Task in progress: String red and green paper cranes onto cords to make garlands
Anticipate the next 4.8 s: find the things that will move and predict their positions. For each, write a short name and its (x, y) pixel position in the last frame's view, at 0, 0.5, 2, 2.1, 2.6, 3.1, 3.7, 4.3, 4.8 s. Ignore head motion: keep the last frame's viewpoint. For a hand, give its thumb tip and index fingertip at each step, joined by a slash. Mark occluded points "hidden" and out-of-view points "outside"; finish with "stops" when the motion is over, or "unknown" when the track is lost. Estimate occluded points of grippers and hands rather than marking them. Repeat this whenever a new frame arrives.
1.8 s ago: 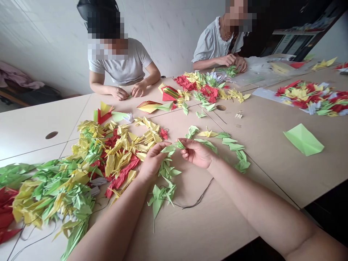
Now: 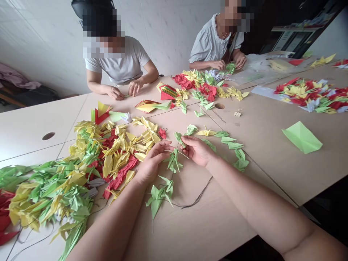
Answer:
left hand: (170, 155)/(171, 143) (171, 150)/(169, 145) (168, 145)/(169, 142) (172, 149)/(169, 141) (177, 158)/(176, 145) (173, 154)/(171, 144) (173, 151)/(169, 148) stops
right hand: (179, 137)/(182, 139) (178, 139)/(179, 141) (175, 145)/(175, 144) (176, 144)/(176, 142) (180, 138)/(180, 138) (178, 141)/(179, 140) (176, 147)/(174, 146) (176, 143)/(176, 143) (178, 140)/(179, 141)

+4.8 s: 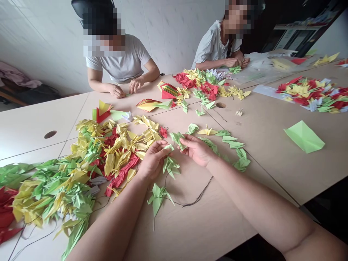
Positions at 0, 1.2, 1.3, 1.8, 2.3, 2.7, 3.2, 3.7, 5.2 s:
left hand: (172, 149)/(167, 144) (170, 145)/(168, 145) (172, 146)/(170, 145) (169, 144)/(166, 145) (168, 144)/(166, 145) (169, 145)/(166, 145) (171, 146)/(168, 142) (168, 144)/(164, 144) (168, 144)/(169, 142)
right hand: (179, 139)/(180, 139) (172, 146)/(168, 145) (172, 147)/(169, 145) (172, 148)/(173, 145) (173, 147)/(168, 142) (172, 148)/(168, 146) (171, 148)/(168, 147) (172, 148)/(173, 142) (171, 148)/(181, 154)

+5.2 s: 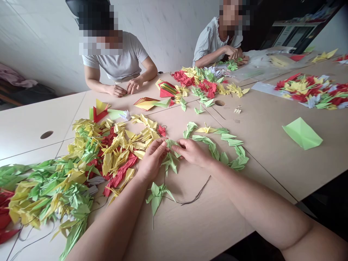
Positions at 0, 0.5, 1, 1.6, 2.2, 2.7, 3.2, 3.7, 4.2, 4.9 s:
string of green paper cranes: (170, 154) (174, 149) (172, 149) (171, 149) (173, 145) (170, 147) (168, 154) (168, 156) (168, 157) (173, 152)
left hand: (166, 142)/(167, 140) (175, 152)/(173, 142) (166, 141)/(167, 143) (170, 143)/(170, 142) (173, 150)/(170, 140) (168, 144)/(167, 141) (168, 145)/(166, 143) (168, 147)/(168, 144) (167, 149)/(168, 147) (169, 156)/(169, 141)
right hand: (170, 146)/(180, 153) (176, 135)/(177, 142) (174, 142)/(175, 146) (174, 142)/(174, 146) (178, 134)/(179, 139) (174, 141)/(174, 146) (169, 149)/(180, 154) (171, 150)/(179, 154) (171, 151)/(171, 149) (175, 140)/(176, 143)

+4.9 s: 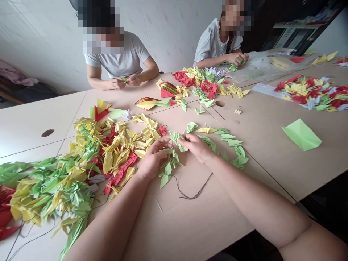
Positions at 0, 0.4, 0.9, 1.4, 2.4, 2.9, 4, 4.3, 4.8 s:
left hand: (170, 155)/(169, 140) (164, 144)/(162, 139) (163, 138)/(165, 141) (170, 144)/(169, 140) (165, 143)/(165, 139) (164, 143)/(166, 142) (168, 143)/(168, 141) (171, 145)/(172, 144) (170, 143)/(169, 144)
right hand: (175, 139)/(176, 143) (176, 141)/(177, 142) (175, 141)/(175, 143) (177, 138)/(177, 139) (178, 139)/(177, 141) (177, 142)/(175, 144) (173, 145)/(171, 148) (172, 146)/(171, 149) (173, 141)/(174, 143)

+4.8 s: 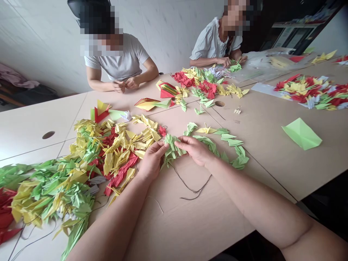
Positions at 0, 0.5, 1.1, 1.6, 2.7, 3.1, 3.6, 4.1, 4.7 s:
left hand: (170, 144)/(169, 145) (172, 145)/(169, 144) (171, 145)/(168, 146) (171, 146)/(166, 146) (172, 146)/(168, 140) (173, 146)/(170, 140) (176, 148)/(169, 140) (174, 148)/(169, 141) (177, 150)/(171, 141)

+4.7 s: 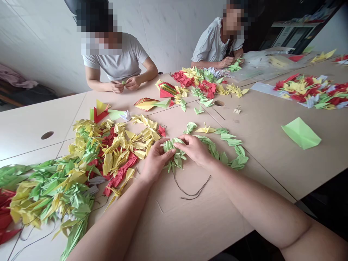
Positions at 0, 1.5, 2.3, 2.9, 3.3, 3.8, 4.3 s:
string of green paper cranes: (175, 152) (173, 151) (174, 152) (173, 152) (171, 154) (171, 152) (166, 152)
left hand: (176, 150)/(171, 141) (174, 148)/(167, 140) (175, 148)/(170, 142) (174, 148)/(169, 142) (173, 148)/(166, 141) (173, 149)/(165, 142) (167, 145)/(159, 141)

